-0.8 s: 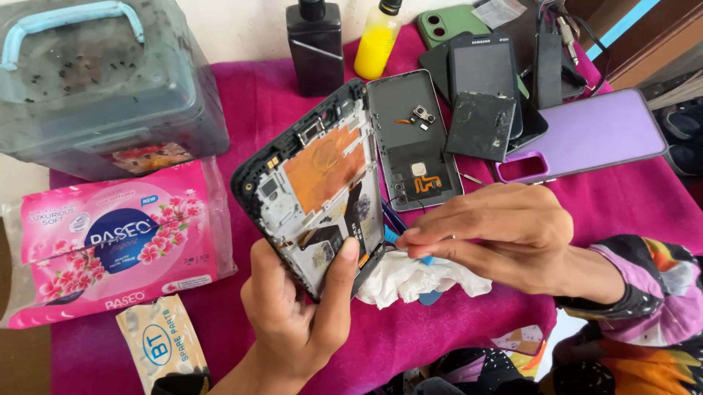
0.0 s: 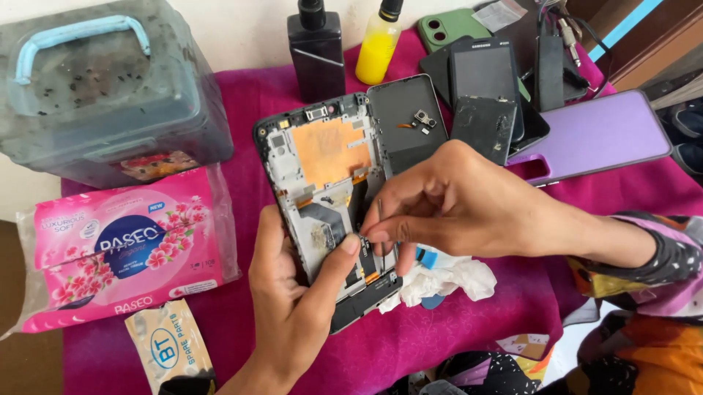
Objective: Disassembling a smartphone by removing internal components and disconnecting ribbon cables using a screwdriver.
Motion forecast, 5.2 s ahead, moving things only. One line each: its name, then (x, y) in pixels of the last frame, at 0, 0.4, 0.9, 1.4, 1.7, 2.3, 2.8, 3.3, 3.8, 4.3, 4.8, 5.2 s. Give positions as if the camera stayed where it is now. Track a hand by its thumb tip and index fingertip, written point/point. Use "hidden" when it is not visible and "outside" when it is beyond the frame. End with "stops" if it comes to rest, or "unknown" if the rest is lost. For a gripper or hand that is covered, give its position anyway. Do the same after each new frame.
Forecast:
opened smartphone chassis with ribbon cables: (330, 208) (326, 210) (361, 245) (354, 276) (359, 289) (353, 317) (348, 319) (355, 323) (341, 293) (300, 236) (316, 227) (318, 222)
small thin metal blade: hidden hidden hidden hidden (400, 175) hidden hidden hidden hidden hidden (415, 232) (416, 253)
left hand: (352, 241)/(323, 228) (345, 236)/(320, 217) (361, 264)/(360, 206) (351, 285)/(370, 225) (353, 292)/(374, 233) (359, 320)/(383, 283) (355, 316)/(381, 275) (357, 317)/(379, 276) (347, 289)/(359, 242) (294, 237)/(329, 189) (335, 244)/(325, 179) (320, 251)/(329, 175)
right hand: (372, 247)/(372, 251) (392, 259)/(379, 257) (371, 329)/(382, 314) (356, 360)/(360, 341) (355, 365)/(361, 354) (332, 372)/(360, 360) (322, 373)/(372, 358) (332, 366)/(392, 356) (340, 317)/(362, 314) (455, 186)/(464, 184) (440, 229)/(429, 230) (440, 246)/(437, 247)

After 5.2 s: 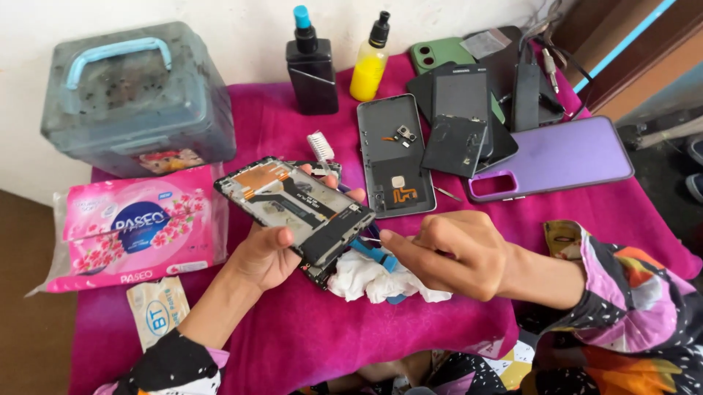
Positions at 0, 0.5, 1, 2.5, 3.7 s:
opened smartphone chassis with ribbon cables: (294, 208) (295, 210) (289, 208) (279, 213) (284, 221)
small thin metal blade: (372, 239) (367, 243) (368, 249) (371, 258) (376, 253)
left hand: (291, 231)/(311, 171) (294, 237)/(309, 172) (315, 244)/(304, 175) (322, 240)/(300, 179) (338, 250)/(303, 185)
right hand: (395, 236)/(389, 235) (396, 243)/(385, 237) (388, 242)/(388, 240) (392, 263)/(392, 254) (401, 253)/(389, 246)

